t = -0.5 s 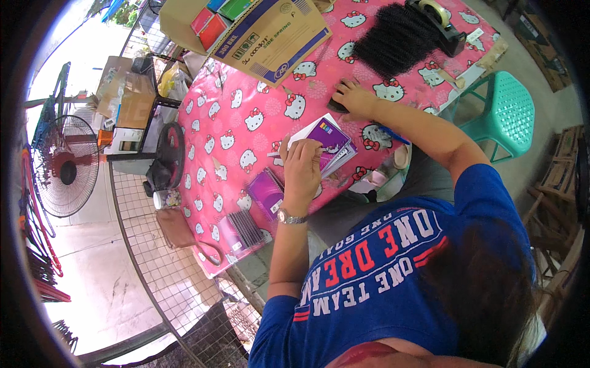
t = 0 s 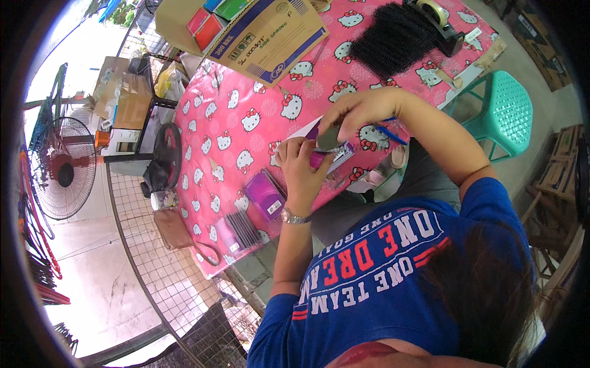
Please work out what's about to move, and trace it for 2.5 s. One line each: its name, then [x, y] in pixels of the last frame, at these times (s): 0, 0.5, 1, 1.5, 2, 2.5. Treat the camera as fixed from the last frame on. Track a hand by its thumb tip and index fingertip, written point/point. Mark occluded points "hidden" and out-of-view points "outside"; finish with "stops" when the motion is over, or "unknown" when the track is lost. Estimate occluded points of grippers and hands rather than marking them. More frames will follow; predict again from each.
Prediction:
purple spiral notebook: [320, 147] [315, 149] [312, 147] [309, 146] [312, 149] [306, 150]
small dark green block: [329, 138] [327, 128] [305, 129] [303, 124] [352, 107] [350, 104]
blue-handled pliers: [389, 131] [389, 131] [389, 131] [389, 131] [389, 131] [317, 173]
left hand: [331, 155]/[315, 144] [329, 155]/[310, 144] [303, 152]/[292, 145] [300, 151]/[289, 143] [285, 157]/[279, 152] [285, 164]/[280, 157]
right hand: [341, 141]/[323, 136] [338, 143]/[323, 134] [311, 138]/[299, 136] [304, 134]/[294, 132] [358, 125]/[349, 102] [332, 177]/[316, 153]

